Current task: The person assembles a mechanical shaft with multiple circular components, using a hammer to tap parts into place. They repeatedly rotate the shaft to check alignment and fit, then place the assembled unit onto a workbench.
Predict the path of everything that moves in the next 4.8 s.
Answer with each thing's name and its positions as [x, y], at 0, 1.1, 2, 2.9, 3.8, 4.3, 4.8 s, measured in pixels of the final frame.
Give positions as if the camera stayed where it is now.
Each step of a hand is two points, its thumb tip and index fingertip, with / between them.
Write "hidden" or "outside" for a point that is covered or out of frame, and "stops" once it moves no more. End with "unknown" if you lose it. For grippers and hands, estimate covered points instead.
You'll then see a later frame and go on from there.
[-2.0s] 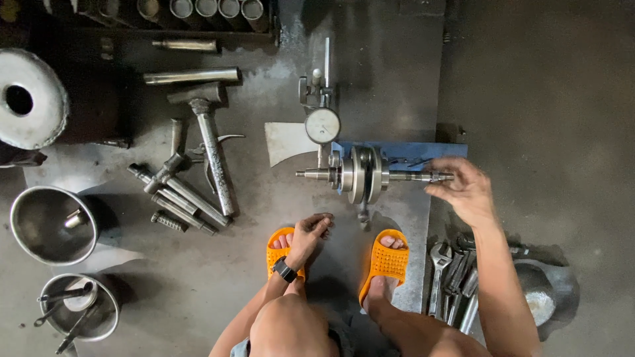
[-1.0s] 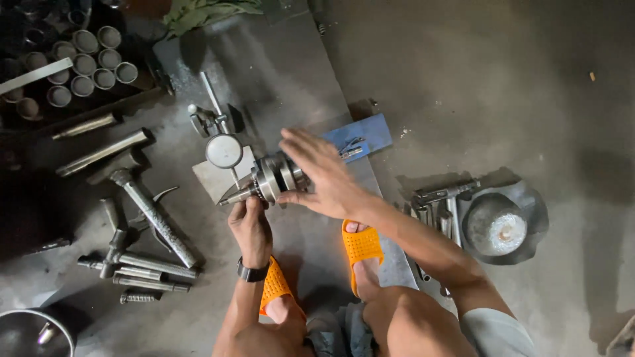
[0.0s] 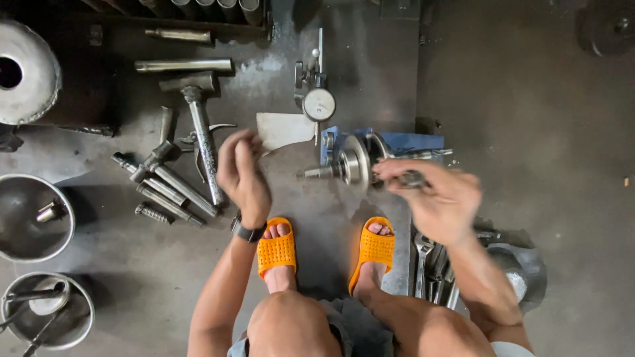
left hand: [249, 141]/[259, 134] [328, 166]/[330, 172] [317, 167]/[317, 165] [320, 203]/[322, 202] stops
right hand: [387, 184]/[387, 173] [397, 163]/[396, 157] [399, 144]/[397, 164] [405, 151]/[397, 140] [392, 169]/[398, 147] [394, 163]/[397, 152] [396, 160]/[399, 157]

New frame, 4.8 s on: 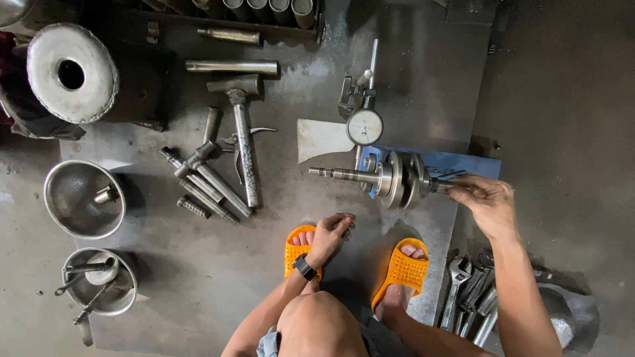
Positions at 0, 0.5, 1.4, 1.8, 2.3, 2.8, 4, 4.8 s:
steel crankshaft with connecting rod: [401, 179] [400, 181] [404, 193] [381, 249] [166, 263] [48, 162] outside outside
brown oil squeeze bottle: hidden hidden [359, 9] [359, 9] [359, 9] [359, 9] outside outside
left hand: [350, 218]/[353, 218] [349, 218]/[352, 218] [314, 218]/[316, 215] [207, 250]/[211, 242] [198, 259]/[176, 232] [71, 169]/[60, 156] outside outside
right hand: [443, 192]/[448, 189] [450, 186]/[445, 196] [404, 202]/[409, 188] [393, 254]/[393, 243] [139, 295]/[140, 282] [116, 136]/[119, 114] outside outside

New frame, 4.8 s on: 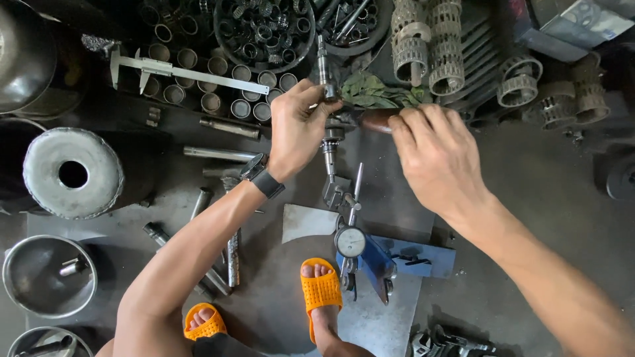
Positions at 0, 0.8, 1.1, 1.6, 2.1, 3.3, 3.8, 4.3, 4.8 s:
steel crankshaft with connecting rod: [328, 121] [321, 119] [258, 140] hidden hidden hidden hidden hidden hidden
brown oil squeeze bottle: [383, 121] [387, 120] [347, 118] hidden hidden hidden hidden hidden hidden
left hand: [343, 101]/[337, 101] [329, 104]/[328, 101] [268, 140]/[265, 138] unknown
right hand: [398, 124]/[395, 123] [409, 130]/[401, 119] [353, 160]/[365, 133] unknown

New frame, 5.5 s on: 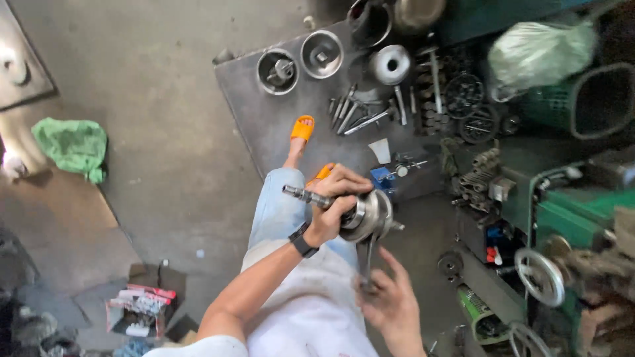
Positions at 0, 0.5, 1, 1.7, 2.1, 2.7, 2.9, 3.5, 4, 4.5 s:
steel crankshaft with connecting rod: [365, 215] [300, 143] [214, 141] [303, 138] [376, 289] outside outside outside outside outside
small steel piston pin: [321, 57] [321, 57] [331, 101] [352, 193] [429, 302] outside outside outside outside outside
left hand: [356, 198]/[371, 191] [291, 133]/[304, 133] [212, 139]/[223, 141] [291, 118]/[311, 129] [386, 258]/[395, 282] [382, 348]/outside outside outside outside outside
right hand: [381, 286]/[380, 253] [330, 110]/[335, 117] [325, 52]/[329, 52] [356, 186]/[355, 184] [423, 308]/[438, 310] outside outside outside outside outside

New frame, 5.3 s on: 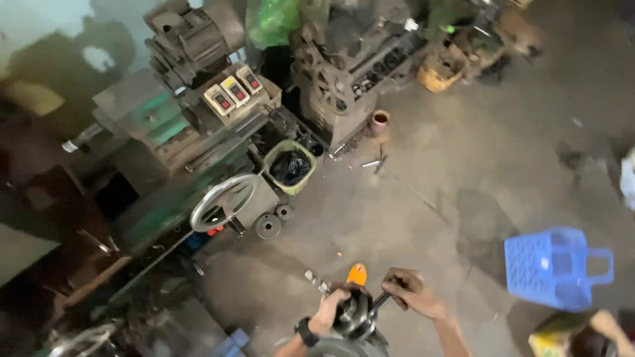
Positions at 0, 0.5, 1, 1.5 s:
steel crankshaft with connecting rod: [353, 312] [405, 167] [419, 137] [399, 101]
green plastic bag: [273, 20] [273, 20] [278, 5] outside
left hand: [349, 297]/[361, 293] [354, 117]/[343, 124] outside outside
right hand: [382, 287]/[388, 296] [407, 178]/[411, 184] [418, 133]/[418, 129] [407, 101]/[407, 111]

